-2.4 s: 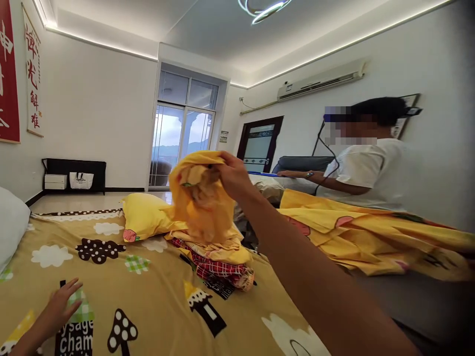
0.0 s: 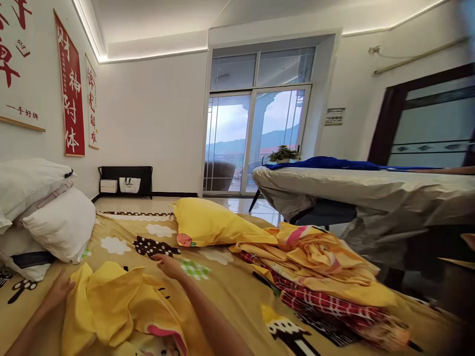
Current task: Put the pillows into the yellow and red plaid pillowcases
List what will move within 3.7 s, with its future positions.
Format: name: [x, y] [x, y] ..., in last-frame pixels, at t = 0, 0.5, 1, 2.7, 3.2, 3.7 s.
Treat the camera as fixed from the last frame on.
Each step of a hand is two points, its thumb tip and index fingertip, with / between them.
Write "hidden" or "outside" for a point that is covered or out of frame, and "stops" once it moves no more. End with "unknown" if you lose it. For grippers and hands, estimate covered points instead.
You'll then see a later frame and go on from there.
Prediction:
yellow rabbit-print pillowcase: [122, 311] [122, 303] [145, 241] [141, 253] [149, 264] [153, 269]
left hand: [73, 280]/[73, 269] [81, 278]/[84, 272] unknown
right hand: [156, 268]/[145, 260] [135, 286]/[133, 279] [224, 171]/[226, 181] [297, 251]/[307, 257] unknown

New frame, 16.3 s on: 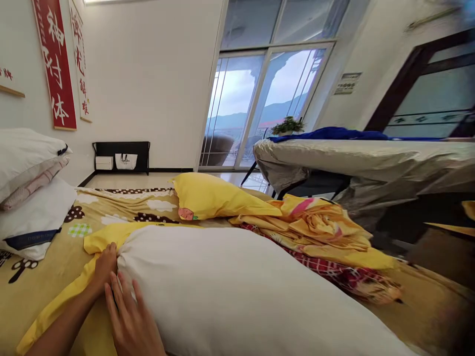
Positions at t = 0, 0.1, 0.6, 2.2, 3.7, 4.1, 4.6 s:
yellow rabbit-print pillowcase: [89, 297] [92, 311] [156, 323] [111, 292] [108, 278] [120, 284] [138, 278]
white pillow: [237, 292] [242, 298] [232, 239] [234, 272] [234, 284] [231, 267] [234, 246]
left hand: [115, 257]/[119, 253] [114, 256]/[117, 254] [112, 264]/[114, 261] [129, 258]/[126, 263] [130, 232]/[134, 230] [133, 284]/[127, 285] [182, 272]/[179, 276]
right hand: [109, 309]/[105, 281] [128, 312]/[118, 289] [136, 244]/[123, 241] [154, 252]/[152, 237] [159, 253]/[154, 237] [180, 284]/[159, 275] [149, 241]/[142, 241]

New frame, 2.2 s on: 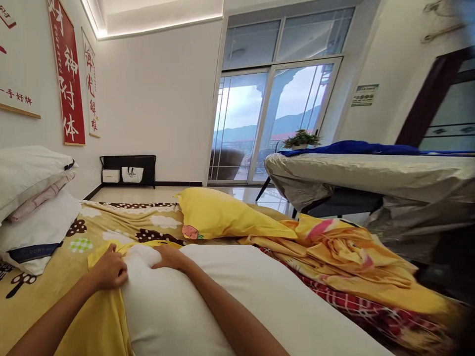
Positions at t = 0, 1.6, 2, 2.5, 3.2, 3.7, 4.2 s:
yellow rabbit-print pillowcase: [100, 311] [94, 297] [107, 305] [119, 298] [93, 289] [89, 292] [88, 280]
white pillow: [237, 302] [233, 314] [230, 294] [233, 270] [227, 314] [225, 301] [226, 291]
left hand: [124, 277]/[121, 282] [127, 249]/[131, 246] [126, 306]/[120, 307] [176, 296]/[172, 301] [154, 347]/[150, 335] [157, 289]/[153, 293] [144, 218]/[147, 216]
right hand: [152, 272]/[151, 256] [154, 273]/[150, 256] [175, 310]/[153, 297] [145, 259]/[138, 259] [176, 261]/[181, 256] [168, 247]/[161, 244] [157, 247]/[150, 243]

